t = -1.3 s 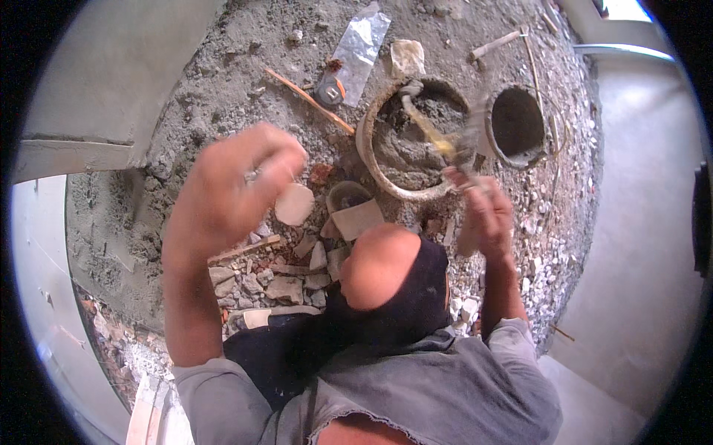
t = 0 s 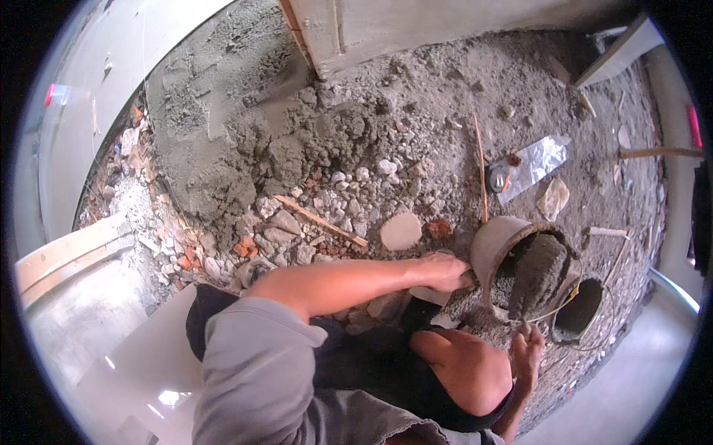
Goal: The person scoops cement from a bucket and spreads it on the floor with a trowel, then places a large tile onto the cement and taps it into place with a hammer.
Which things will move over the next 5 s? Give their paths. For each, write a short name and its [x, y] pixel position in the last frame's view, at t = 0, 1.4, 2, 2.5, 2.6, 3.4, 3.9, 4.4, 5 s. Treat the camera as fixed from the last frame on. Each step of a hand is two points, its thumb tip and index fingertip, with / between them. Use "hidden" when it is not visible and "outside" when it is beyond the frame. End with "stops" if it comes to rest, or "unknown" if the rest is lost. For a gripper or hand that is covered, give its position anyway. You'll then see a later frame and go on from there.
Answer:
pointed steel trowel with wooden handle: [535, 291] [362, 168] [537, 280] [535, 284] [538, 279] [492, 178] [231, 166] [227, 211] [219, 229]
left hand: [466, 281]/[455, 273] [324, 256]/[320, 246] [327, 257]/[326, 246] [287, 246]/[287, 241] [254, 247]/[254, 242] [184, 238]/[185, 238] [190, 259]/[190, 260] [220, 263]/[228, 262] [216, 264]/[225, 262]
right hand: [519, 334]/[520, 329] [401, 199]/[409, 196] [531, 309]/[541, 306] [519, 313]/[523, 317] [522, 311]/[525, 314] [516, 243]/[519, 243] [256, 182]/[260, 166] [239, 218]/[260, 213] [240, 235]/[251, 230]

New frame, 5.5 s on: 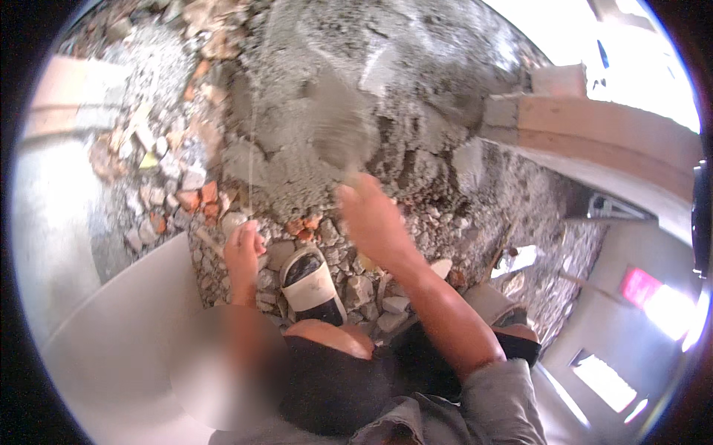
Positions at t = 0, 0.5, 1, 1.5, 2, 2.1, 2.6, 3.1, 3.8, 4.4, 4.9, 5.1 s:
pointed steel trowel with wooden handle: [345, 139] [469, 190] [464, 188] [481, 199] [458, 187] [430, 180] [450, 140] [422, 145] [363, 136] [317, 147] [294, 174] [378, 163]
left hand: [249, 226]/[257, 224] [246, 226]/[252, 227] [229, 220]/[227, 213] [220, 212]/[210, 204] [229, 212]/[217, 202] [229, 214]/[217, 203] [211, 219]/[203, 209] [212, 215]/[203, 205] [211, 228]/[203, 216] [225, 226]/[216, 215] [219, 231]/[211, 222] [216, 228]/[209, 218]
right hand: [353, 199]/[361, 192] [462, 236]/[465, 231] [467, 225]/[476, 223] [493, 226]/[497, 230] [464, 214]/[458, 213] [453, 208]/[444, 208] [473, 160]/[460, 180] [445, 176]/[441, 183] [397, 161]/[396, 169] [352, 166]/[360, 177] [317, 228]/[334, 215] [374, 232]/[382, 213]

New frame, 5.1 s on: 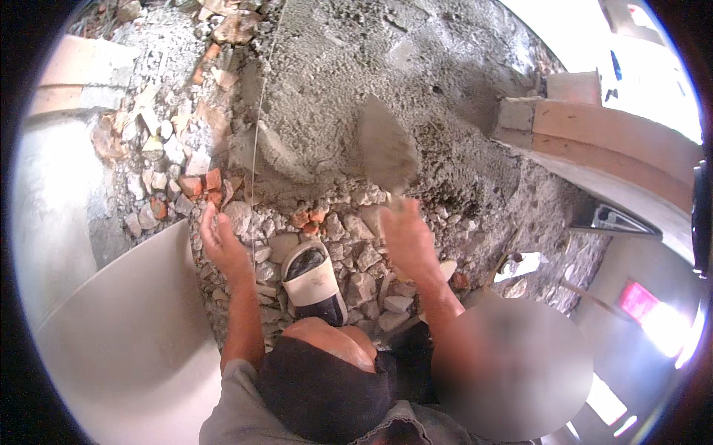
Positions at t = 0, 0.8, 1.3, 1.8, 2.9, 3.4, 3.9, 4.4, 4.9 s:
pointed steel trowel with wooden handle: [390, 158] [470, 173] [504, 190] [469, 185] [359, 139] outside outside [518, 26] [355, 23]
left hand: [218, 217]/[212, 206] [214, 205]/[206, 195] [227, 202]/[218, 191] [237, 205]/[226, 192] [220, 205]/[214, 194] [215, 51]/[191, 42] [222, 63]/[198, 47] stops
right hand: [381, 229]/[391, 210] [471, 218]/[477, 218] [506, 220]/[509, 221] [480, 218]/[473, 223] [389, 195]/[395, 185] [462, 39]/[473, 38] outside [517, 43]/[522, 48] [373, 60]/[383, 55]

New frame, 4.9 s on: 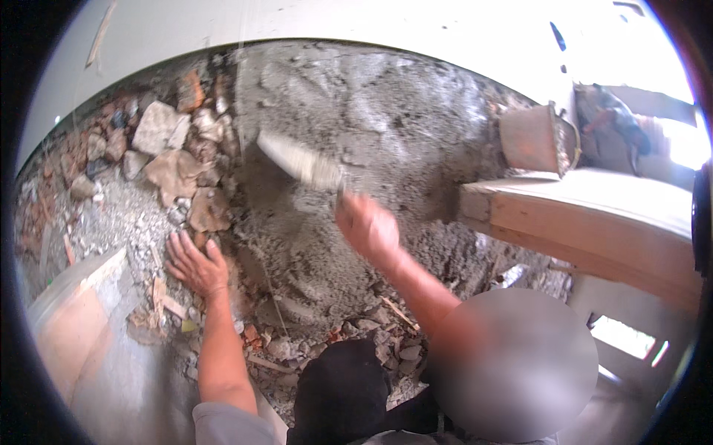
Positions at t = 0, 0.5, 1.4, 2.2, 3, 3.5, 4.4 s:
pointed steel trowel with wooden handle: [314, 169] [503, 287] [499, 358] [488, 354] [498, 356] [443, 222] [472, 103]
left hand: [207, 240]/[180, 230] [191, 231]/[168, 222] [186, 251]/[159, 242] [186, 250]/[163, 239] [189, 218]/[165, 212] [193, 211]/[170, 204] [202, 219]/[179, 208]
right hand: [343, 210]/[349, 197] [501, 328]/[508, 319] [495, 373]/[492, 380] [484, 368]/[475, 374] [492, 378]/[487, 385] [467, 268]/[456, 266] [473, 119]/[476, 126]

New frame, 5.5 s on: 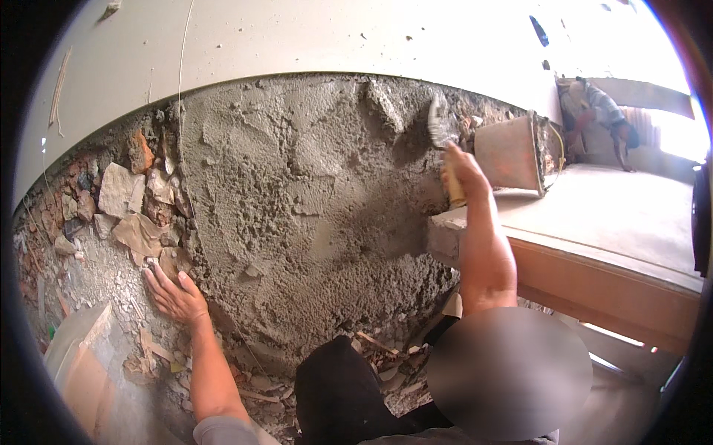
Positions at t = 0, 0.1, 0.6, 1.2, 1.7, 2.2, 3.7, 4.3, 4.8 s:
pointed steel trowel with wooden handle: [441, 130] [407, 133] [370, 124] [400, 130] [445, 145] [422, 127] [247, 147] [366, 133] [347, 95]
right hand: [448, 140]/[438, 156] [424, 151]/[419, 167] [387, 139]/[383, 159] [422, 149]/[420, 163] [448, 152]/[435, 159] [436, 144]/[433, 156] [256, 170]/[258, 180] [387, 156]/[392, 153] [384, 106]/[374, 97]

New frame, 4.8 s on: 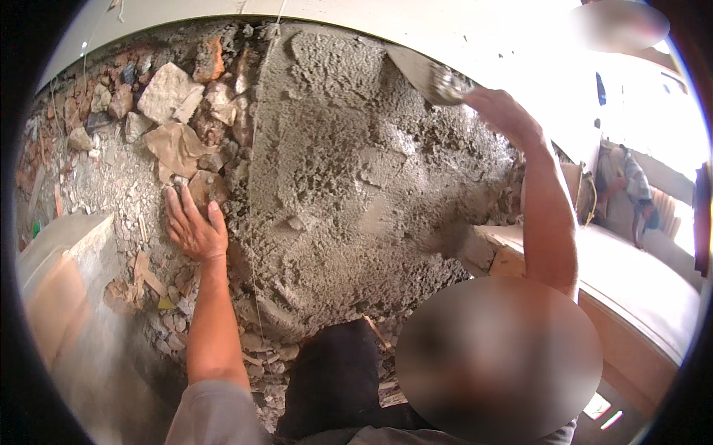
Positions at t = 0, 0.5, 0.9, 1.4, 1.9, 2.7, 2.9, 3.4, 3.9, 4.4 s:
pointed steel trowel with wooden handle: [440, 86] [524, 156] [483, 155] [476, 201] [479, 161] [416, 115] [345, 146] [319, 187] [385, 126] [348, 175]
right hand: [471, 109]/[463, 97] [521, 162]/[523, 167] [480, 184]/[484, 181] [470, 203]/[464, 202] [476, 163]/[467, 161] [424, 146]/[416, 142] [377, 172]/[374, 166] [361, 207]/[356, 198] [416, 150]/[412, 149] [390, 206]/[388, 188]

